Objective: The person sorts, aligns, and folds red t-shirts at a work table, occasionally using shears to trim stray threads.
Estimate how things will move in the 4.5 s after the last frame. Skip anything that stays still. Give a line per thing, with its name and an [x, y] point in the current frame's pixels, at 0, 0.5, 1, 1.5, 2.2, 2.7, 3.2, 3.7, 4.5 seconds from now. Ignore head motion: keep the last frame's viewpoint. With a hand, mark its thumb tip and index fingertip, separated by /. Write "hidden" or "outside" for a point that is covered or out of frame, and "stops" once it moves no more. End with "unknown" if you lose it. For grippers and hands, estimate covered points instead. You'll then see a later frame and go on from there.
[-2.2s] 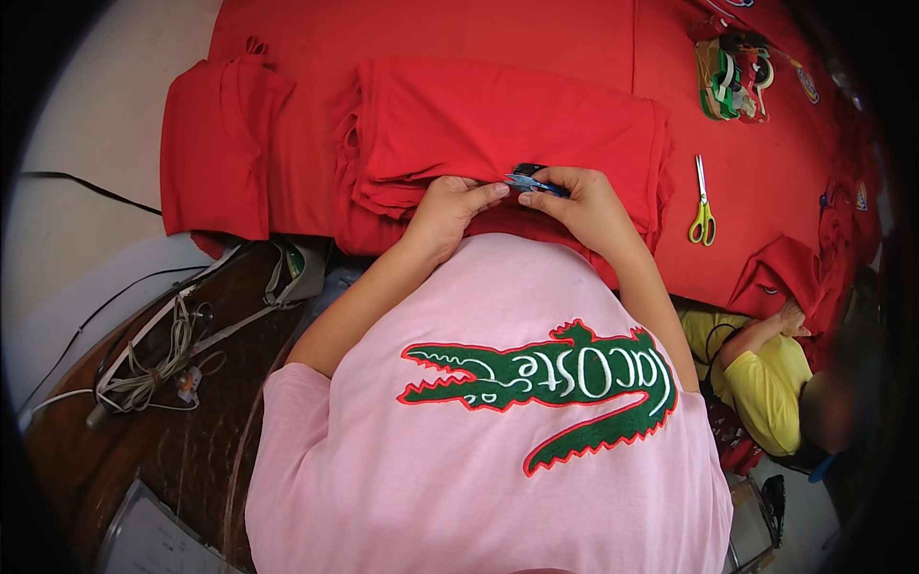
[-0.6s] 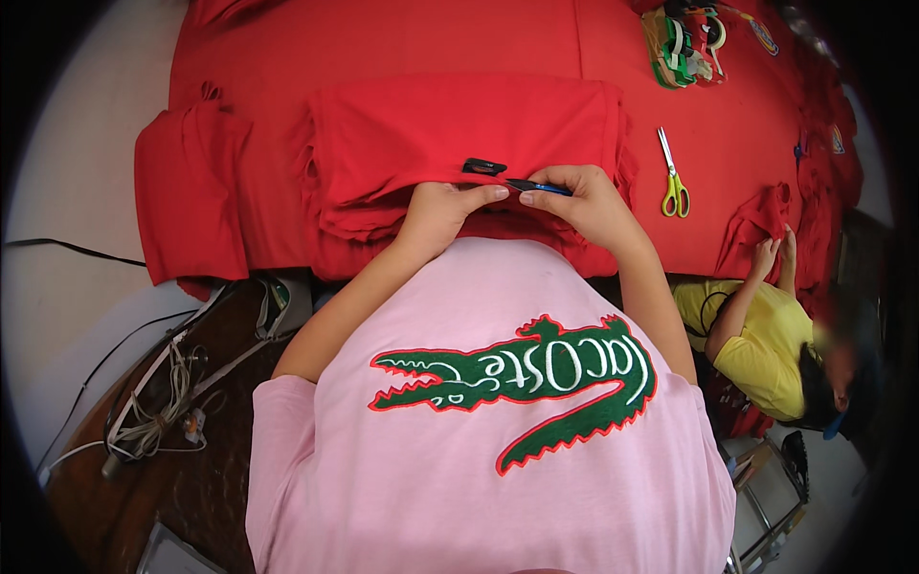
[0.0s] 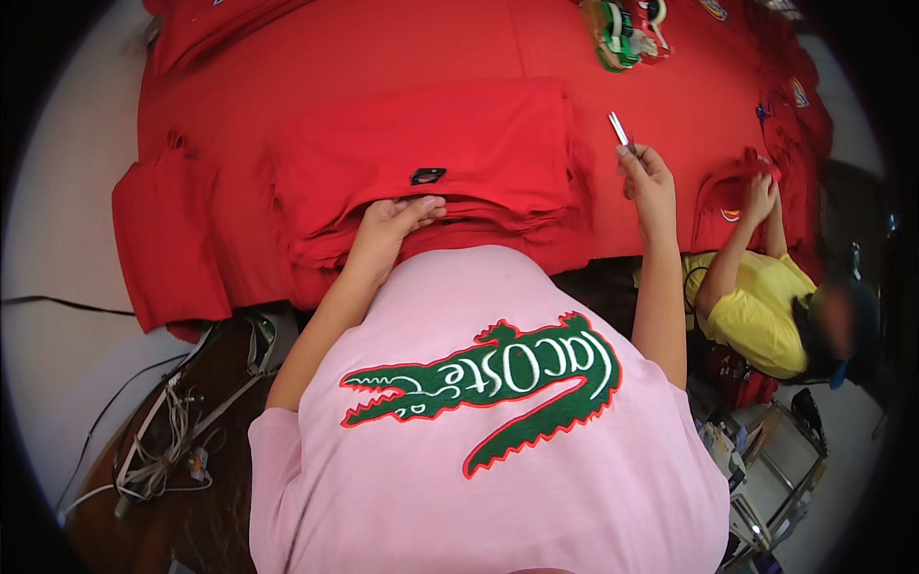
blue thread snips: [632, 151] [596, 240] [593, 26] [596, 143] [604, 143] stops
stack of red t-shirts: [428, 165] [429, 179] [458, 147] [456, 151] [429, 142] [442, 128] [468, 142] [453, 147] [422, 155]
left hand: [431, 201]/[436, 198] [367, 281]/[382, 271] [318, 77]/[297, 48] [413, 186]/[413, 130] [389, 141]/[381, 112] [367, 105]/[373, 63] [507, 41]/[487, 41] [314, 27]/[328, 18] [222, 99]/[258, 87]
right hand: [622, 149]/[617, 147] [579, 225]/[566, 233] outside [589, 148]/[594, 132] [461, 137]/[459, 122] [538, 44]/[531, 45] [558, 187]/[562, 170] [547, 218]/[568, 210] [553, 239]/[538, 228]

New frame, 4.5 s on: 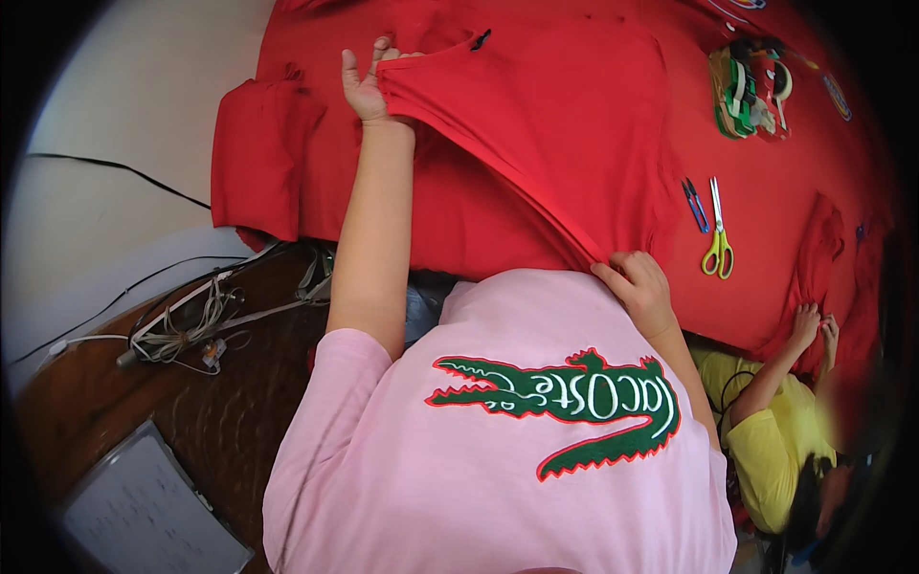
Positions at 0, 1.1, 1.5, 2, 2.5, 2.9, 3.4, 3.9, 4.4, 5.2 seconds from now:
stack of red t-shirts: [510, 158] [555, 145] [552, 141] [555, 133] [527, 149] [531, 149] [536, 150] [554, 134] [538, 141] [542, 149]
left hand: [339, 52]/[375, 50] outside [631, 20]/[604, 5] [540, 16]/[551, 6] [451, 52]/[470, 54] [458, 48]/[469, 45] [548, 40]/[543, 19] outside outside [540, 3]/outside
right hand: [611, 281]/[600, 266] [637, 256]/[645, 252] [633, 238]/[644, 228] [595, 243]/[592, 222] [612, 228]/[621, 218] [592, 258]/[595, 245] [640, 200]/[650, 179] [644, 212]/[650, 205] [634, 232]/[643, 226] [652, 204]/[660, 191]

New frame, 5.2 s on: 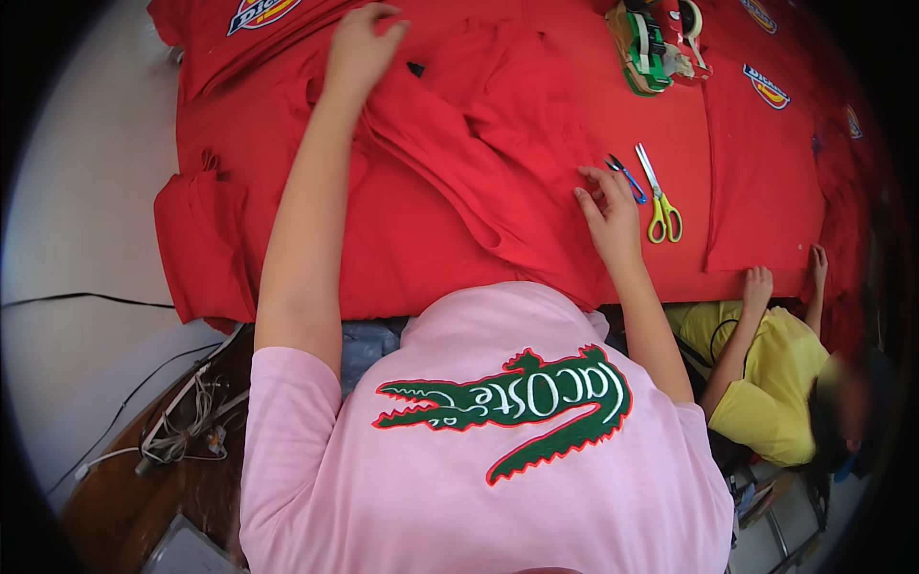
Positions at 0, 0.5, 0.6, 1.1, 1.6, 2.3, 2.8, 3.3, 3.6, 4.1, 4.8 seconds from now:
left hand: [410, 25]/[394, 11] [438, 28]/[446, 5] [368, 28]/[388, 4] [282, 83]/[314, 73] [352, 38]/[347, 30] [314, 10]/[337, 10] [293, 81]/[307, 86] [362, 104]/[357, 101] [324, 197]/[317, 192] [519, 67]/[500, 56] [277, 87]/[314, 75]
right hand: [578, 194]/[583, 177] [576, 210]/[585, 203] [579, 220]/[587, 212] [519, 278]/[510, 257] [585, 208]/[591, 185] [547, 265]/[547, 250] [571, 167]/[578, 146] [577, 169]/[593, 174] [587, 177]/[592, 168] [555, 166]/[552, 167] [511, 155]/[513, 145]

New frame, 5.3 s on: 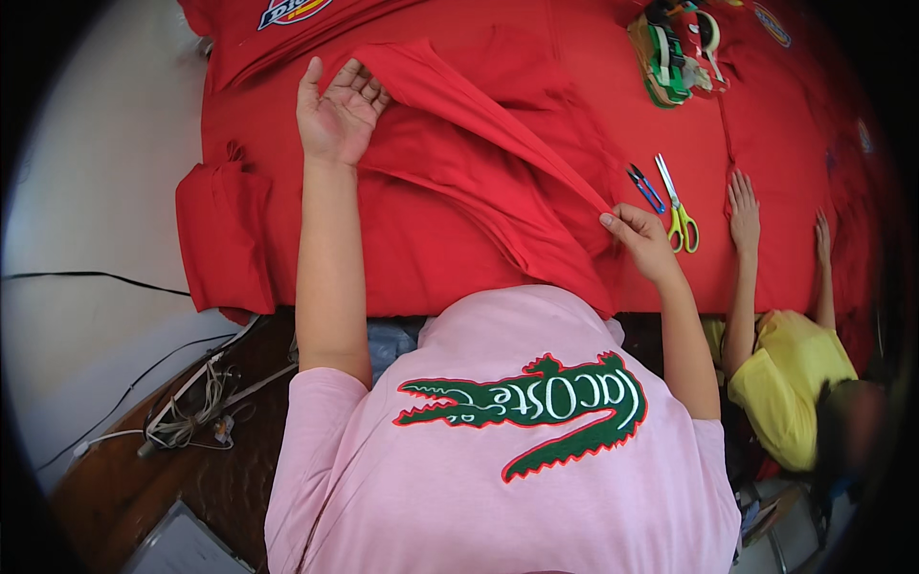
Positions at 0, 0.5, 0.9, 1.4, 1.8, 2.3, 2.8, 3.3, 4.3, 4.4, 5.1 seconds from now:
stack of red t-shirts: [467, 179] [470, 174] [473, 171] [478, 172] [484, 166] [476, 175] [490, 167] [470, 153] [459, 170] [457, 177] [481, 181]
left hand: [308, 63]/[361, 56] [295, 50]/[347, 44] [351, 102]/[338, 103] [510, 33]/[493, 34] [308, 25]/[354, 20] [356, 83]/[348, 67] [480, 3]/[488, 12] outside [278, 102]/[319, 84] [276, 105]/[315, 88] [524, 85]/[546, 78]
right hand: [599, 220]/[605, 230] [593, 218]/[595, 191] [570, 223]/[571, 224] [582, 190]/[585, 188] [574, 212]/[579, 204] [600, 169]/[603, 155] [615, 166]/[621, 165] [547, 136]/[556, 120] [504, 273]/[495, 265] [503, 273]/[494, 265] [580, 171]/[589, 154]

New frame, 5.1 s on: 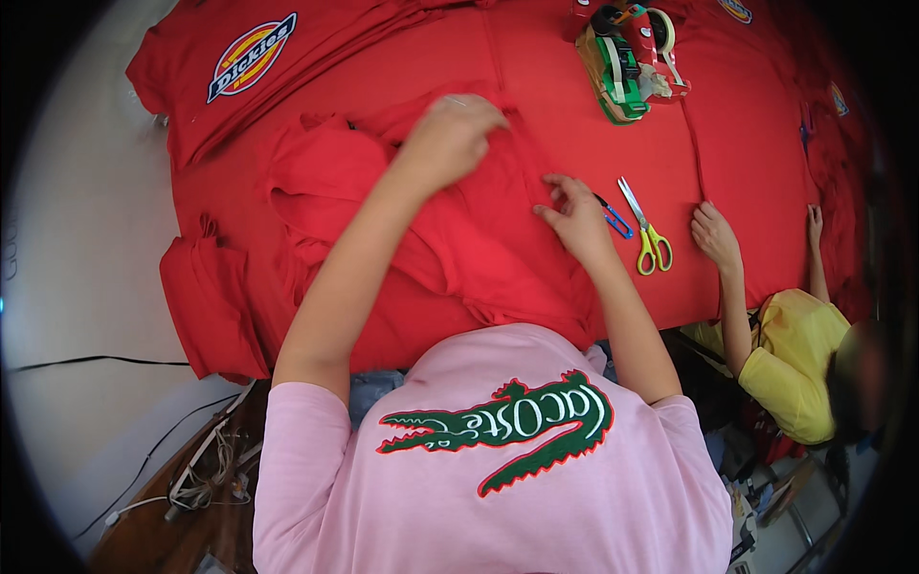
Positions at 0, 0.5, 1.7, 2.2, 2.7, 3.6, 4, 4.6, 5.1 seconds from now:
stack of red t-shirts: [445, 230] [435, 234] [438, 229] [414, 231] [392, 241] [417, 212] [420, 227] [372, 255] [373, 254]
left hand: [470, 131]/[491, 120] [381, 112]/[395, 102] [424, 97]/[439, 75] [367, 91]/[382, 77] [306, 272]/[297, 268] [535, 121]/[533, 111] [416, 325]/[395, 293] [326, 313]/[293, 305] [338, 318]/[327, 313]
right hand: [541, 207]/[549, 186] [535, 244]/[544, 238] [567, 204]/[577, 186] [530, 272]/[527, 258] [490, 331]/[472, 321] [585, 129]/[572, 86] [411, 282]/[372, 278] [300, 97]/[279, 85] [336, 117]/[316, 124]

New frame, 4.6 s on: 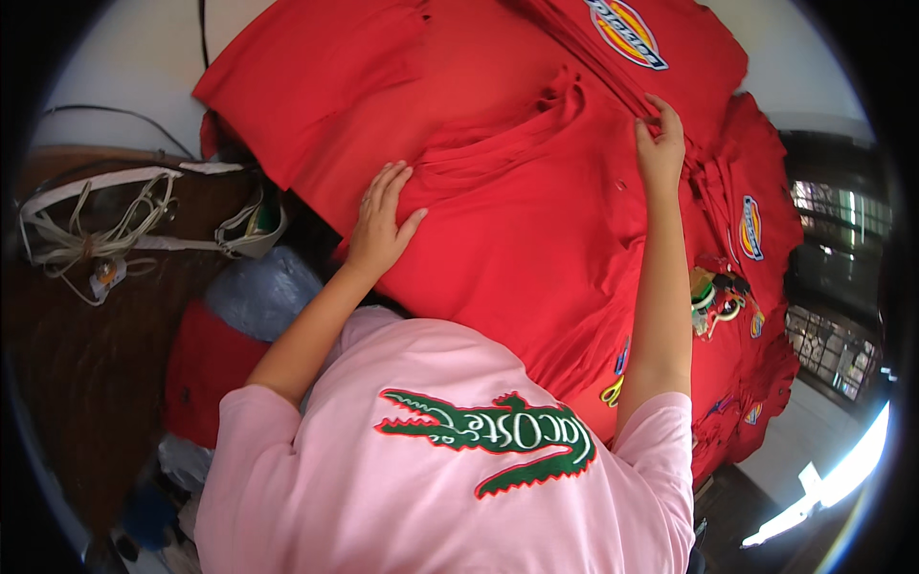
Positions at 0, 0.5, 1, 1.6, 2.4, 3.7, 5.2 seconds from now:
left hand: [425, 210]/[413, 168] [430, 226]/[434, 214] [427, 233]/[428, 225] [435, 192]/[429, 156] [439, 249]/[451, 239] [440, 231]/[445, 222] [437, 238]/[443, 227]
right hand: [640, 119]/[647, 97] [631, 155]/[626, 142] [642, 169]/[640, 151] [573, 123]/[557, 106] [623, 210]/[627, 183] [648, 173]/[643, 162] [654, 182]/[652, 175]

